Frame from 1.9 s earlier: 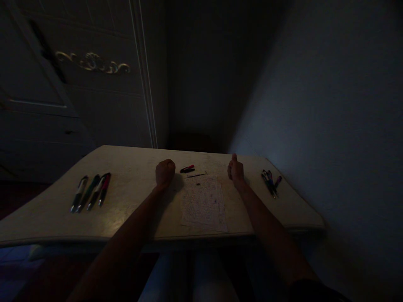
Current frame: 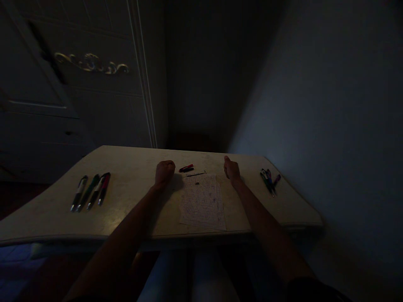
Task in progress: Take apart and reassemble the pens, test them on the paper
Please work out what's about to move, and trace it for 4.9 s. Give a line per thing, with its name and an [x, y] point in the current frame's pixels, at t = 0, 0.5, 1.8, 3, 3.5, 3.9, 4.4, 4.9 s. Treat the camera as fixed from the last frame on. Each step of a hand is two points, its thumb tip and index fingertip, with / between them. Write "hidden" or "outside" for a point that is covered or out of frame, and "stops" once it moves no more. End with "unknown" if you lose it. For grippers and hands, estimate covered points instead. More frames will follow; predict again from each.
thin pen ink refill: [196, 174] [196, 174] [199, 170] [200, 169] [200, 170] [198, 172] [201, 168] [205, 162]
left hand: [172, 167]/[176, 170] [170, 165]/[175, 168] [187, 171]/[188, 171] [184, 169]/[187, 170] [184, 169]/[187, 170] [187, 170]/[190, 172] [191, 170]/[192, 166] [193, 173]/[197, 169]
right hand: [225, 155]/[226, 169] [226, 155]/[227, 169] [206, 171]/[204, 170] [206, 169]/[203, 170] [206, 169]/[203, 170] [203, 172]/[201, 171] [206, 170]/[204, 167] [211, 164]/[212, 163]

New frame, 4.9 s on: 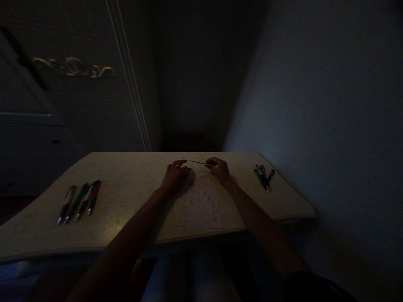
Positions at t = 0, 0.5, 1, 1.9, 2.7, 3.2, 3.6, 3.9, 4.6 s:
thin pen ink refill: [198, 163] [199, 161] [197, 166] [197, 168] stops
left hand: [187, 174]/[192, 170] [187, 172]/[190, 173] [183, 168]/[184, 168] [184, 170]/[186, 169] [185, 171]/[188, 169] [184, 173]/[185, 172] [184, 174]/[186, 174] [185, 174]/[188, 174] [185, 172]/[188, 170]
right hand: [206, 164]/[206, 163] [206, 164]/[206, 162] [204, 166]/[204, 165] [204, 168]/[203, 166] stops

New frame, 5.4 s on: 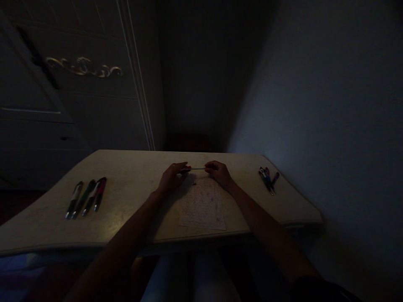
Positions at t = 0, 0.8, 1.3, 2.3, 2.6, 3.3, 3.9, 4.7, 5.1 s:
black pen grip section: hidden [183, 171] [189, 174] [191, 177] [191, 177] [191, 177] [191, 177] [204, 167] [205, 164]
thin pen ink refill: [199, 169] [201, 164] [200, 163] [198, 169] [197, 169] [195, 169] [194, 165] stops
left hand: [187, 173]/[188, 163] [182, 173]/[182, 173] [185, 173]/[187, 172] [189, 170]/[190, 170] [188, 170]/[191, 169] [188, 168]/[188, 169] [185, 166]/[184, 168] [180, 165]/[181, 166] [179, 165]/[181, 167]
right hand: [205, 169]/[205, 166] [208, 167]/[209, 164] [208, 166]/[209, 163] [203, 169]/[203, 167] [202, 170]/[202, 168] [201, 171]/[201, 168] [200, 177]/[200, 172] [207, 165]/[206, 167] [210, 162]/[210, 164]

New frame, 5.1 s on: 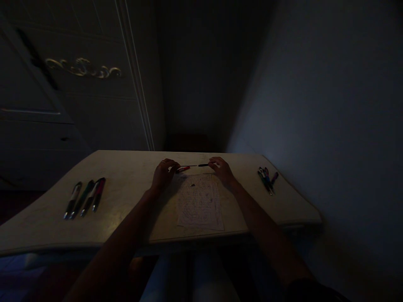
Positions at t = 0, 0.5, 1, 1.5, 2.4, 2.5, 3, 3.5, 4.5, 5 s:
black pen grip section: [204, 164] [204, 165] [202, 166] [202, 165] [197, 167] stops
left hand: [178, 166]/[179, 167] [178, 167]/[180, 167] [179, 167]/[181, 168] [180, 166]/[180, 167] [182, 166]/[182, 167] [182, 166]/[183, 168] [187, 168]/[186, 170] [187, 169]/[188, 170] [188, 170]/[189, 170] [188, 168]/[186, 166]
right hand: [209, 162]/[208, 164] [209, 163]/[208, 163] [207, 164]/[207, 163] [207, 162]/[206, 163] [203, 166]/[203, 166] [202, 168]/[203, 167] [198, 174]/[199, 169] [199, 172]/[199, 168] stops

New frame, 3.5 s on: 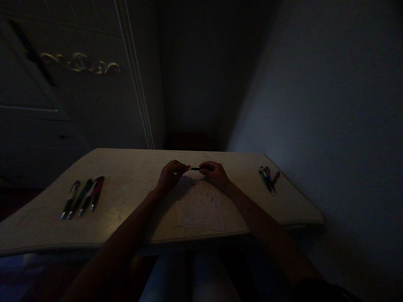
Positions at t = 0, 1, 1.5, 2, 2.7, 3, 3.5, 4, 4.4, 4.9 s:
red pen barrel: [184, 169] [185, 169] [184, 167] [183, 169] [179, 155] [182, 162] [183, 164] [188, 167] stops
black pen grip section: [196, 169] [197, 169] [197, 167] [204, 161] [210, 155] [208, 161] [207, 164] [203, 167] stops
thin pen ink refill: [189, 169] [190, 169] [189, 167] [197, 159] [203, 152] [200, 160] [199, 163] hidden hidden hidden
left hand: [188, 168]/[188, 169] [189, 169]/[189, 169] [189, 167]/[187, 165] [181, 171]/[179, 160] [177, 161]/[175, 158] [180, 164]/[176, 160] [179, 164]/[177, 161] [184, 168]/[182, 164] stops
right hand: [199, 171]/[200, 167] [198, 171]/[199, 166] [199, 170]/[200, 165] [205, 164]/[207, 159] [213, 159]/[214, 156] [210, 164]/[211, 160] [209, 165]/[210, 163] [205, 169]/[205, 166] stops

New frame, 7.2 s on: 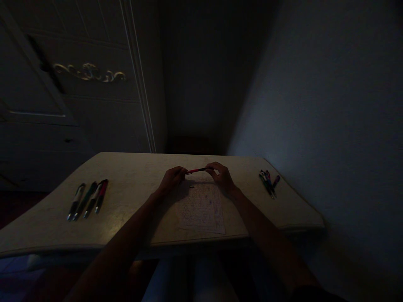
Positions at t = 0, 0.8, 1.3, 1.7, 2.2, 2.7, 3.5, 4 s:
left hand: [187, 170]/[186, 177] [188, 170]/[189, 172] [188, 172]/[189, 171] [190, 172]/[188, 170] [190, 171]/[188, 169] [191, 166]/[189, 168] [192, 167]/[190, 170] [189, 164]/[191, 167]

